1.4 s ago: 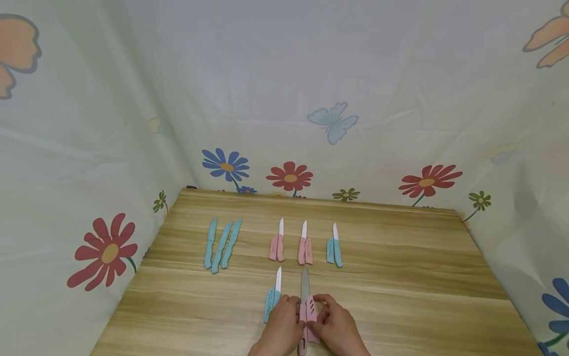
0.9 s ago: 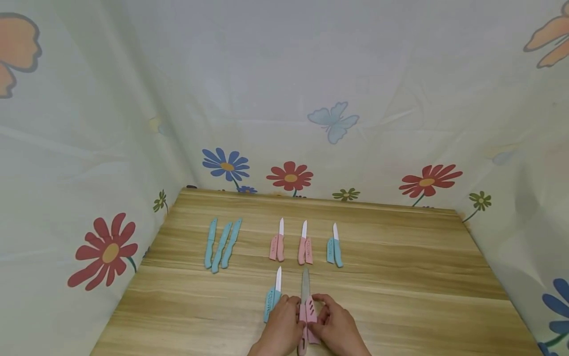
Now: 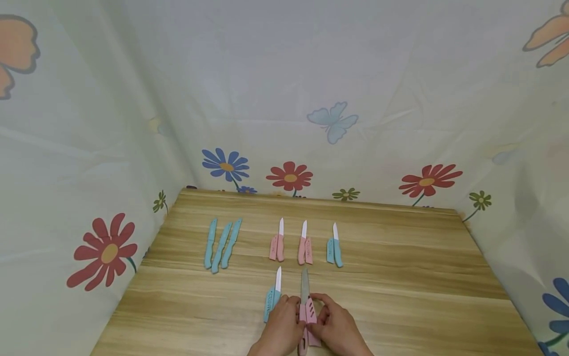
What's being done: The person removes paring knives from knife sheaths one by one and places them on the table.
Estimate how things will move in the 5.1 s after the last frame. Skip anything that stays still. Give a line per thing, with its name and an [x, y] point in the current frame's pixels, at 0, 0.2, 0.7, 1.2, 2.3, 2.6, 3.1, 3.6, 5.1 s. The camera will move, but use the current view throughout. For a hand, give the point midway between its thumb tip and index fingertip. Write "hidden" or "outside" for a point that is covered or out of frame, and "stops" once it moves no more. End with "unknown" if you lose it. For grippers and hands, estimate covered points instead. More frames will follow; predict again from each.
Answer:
pink-handled knife with steel blade: [303, 311] [305, 312] [308, 312] [308, 313] [306, 317] [319, 307] stops
left hand: [306, 307] [307, 307] [307, 307] [307, 307] [307, 309] [305, 305] [293, 292] [270, 279] [239, 259]
right hand: [312, 307] [313, 307] [315, 305] [315, 307] [315, 305] [316, 296] [298, 285] [281, 274] [248, 262]

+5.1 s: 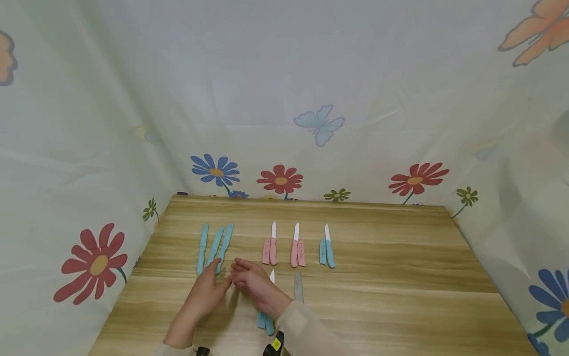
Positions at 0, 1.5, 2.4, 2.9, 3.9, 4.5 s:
blue-handled paring knife with white blade: [224, 249] [225, 257] [228, 257] [239, 262] [259, 274] [271, 278]
blue knife sheath: [229, 234] [226, 242] [229, 242] [240, 244] [259, 253] [271, 257]
left hand: [231, 264] [226, 262] [230, 265] [245, 274] [265, 289] [273, 286]
right hand: [240, 266] [237, 276] [243, 272] [248, 273] [266, 283] [276, 286]

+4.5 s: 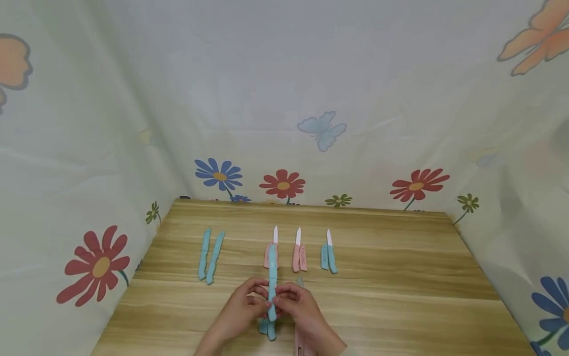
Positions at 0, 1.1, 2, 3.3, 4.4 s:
blue-handled paring knife with white blade: [273, 282] [291, 288] [295, 294] [298, 299] [299, 302]
blue knife sheath: [273, 261] [291, 267] [296, 273] [299, 277] [299, 280]
left hand: [275, 290] [294, 295] [299, 301] [302, 309] [303, 317]
right hand: [279, 290] [296, 295] [300, 301] [303, 282] [303, 278]

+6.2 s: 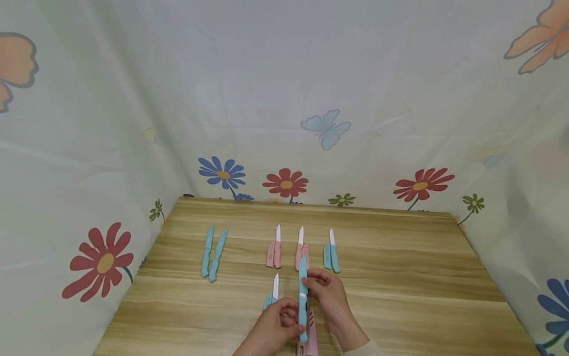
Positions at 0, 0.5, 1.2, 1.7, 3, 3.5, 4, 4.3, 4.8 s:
blue-handled paring knife with white blade: [302, 300] [303, 300] [304, 302] [304, 302] [302, 303] [304, 299] [313, 298] [318, 299] [326, 305]
blue knife sheath: [303, 275] [303, 273] [305, 268] [305, 265] [315, 257] [324, 262] [335, 273] [342, 281] [343, 297]
left hand: [306, 315] [306, 316] [308, 317] [308, 318] [306, 320] [308, 314] [318, 311] [323, 311] [330, 314]
right hand: [307, 273] [307, 270] [309, 265] [311, 261] [320, 255] [328, 260] [339, 271] [344, 278] [347, 291]

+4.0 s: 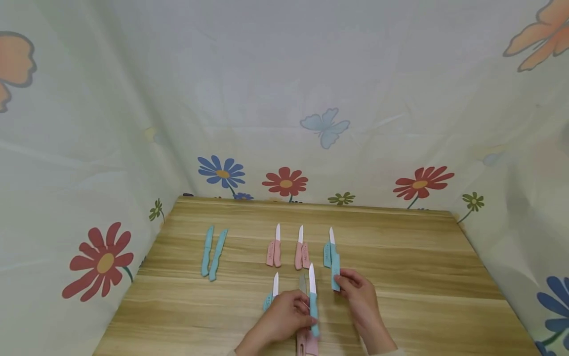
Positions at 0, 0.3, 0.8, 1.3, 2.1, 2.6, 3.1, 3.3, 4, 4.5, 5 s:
blue-handled paring knife with white blade: [313, 297] [318, 298] [324, 303] [329, 306] [334, 308] [332, 306] stops
blue knife sheath: [335, 272] [341, 280] [343, 296] [344, 310] [345, 319] stops
left hand: [318, 310] [323, 310] [330, 313] [334, 312] [339, 315] [337, 313] [338, 313] [339, 313] [338, 313] [323, 307] [308, 304]
right hand: [339, 270] [344, 277] [347, 290] [347, 302] [349, 311] [346, 313] [346, 313] [347, 313] [348, 309] [338, 302] [312, 297]

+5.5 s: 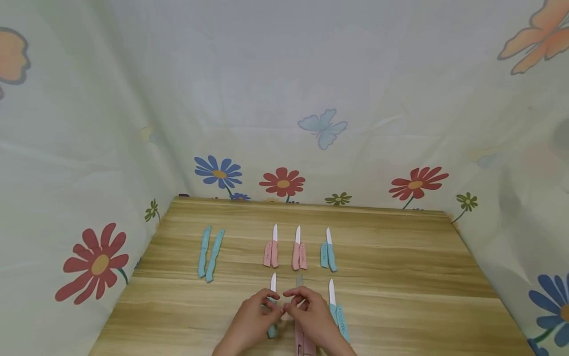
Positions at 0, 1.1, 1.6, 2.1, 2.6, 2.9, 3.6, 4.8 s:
left hand: [288, 300] [252, 285] [232, 272] [221, 263] stops
right hand: [289, 296] [256, 284] [246, 279] [234, 278] [227, 277] [225, 276] [227, 271] [233, 271]

